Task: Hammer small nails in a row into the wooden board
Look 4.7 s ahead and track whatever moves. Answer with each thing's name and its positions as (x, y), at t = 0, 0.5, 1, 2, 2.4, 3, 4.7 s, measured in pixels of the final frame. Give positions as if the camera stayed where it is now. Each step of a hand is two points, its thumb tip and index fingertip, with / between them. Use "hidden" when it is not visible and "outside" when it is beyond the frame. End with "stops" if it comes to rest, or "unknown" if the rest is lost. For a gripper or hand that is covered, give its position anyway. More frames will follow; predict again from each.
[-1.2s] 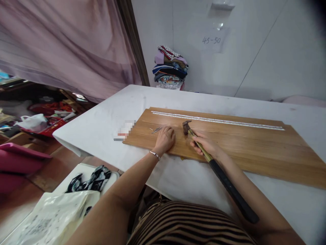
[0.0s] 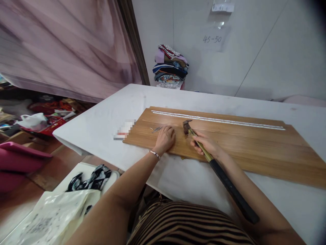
claw hammer with black grip: (215, 166) (215, 166) (215, 167) (215, 166) (215, 166) (216, 166) (174, 152)
left hand: (174, 133)/(176, 133) (174, 133)/(175, 132) (174, 133)/(175, 132) (174, 133)/(175, 133) (173, 133)/(175, 132) (173, 133)/(175, 132) (191, 113)/(191, 123)
right hand: (191, 137)/(187, 130) (191, 137)/(187, 131) (191, 137)/(187, 131) (191, 137)/(187, 131) (192, 137)/(187, 131) (191, 137)/(187, 130) (212, 125)/(208, 120)

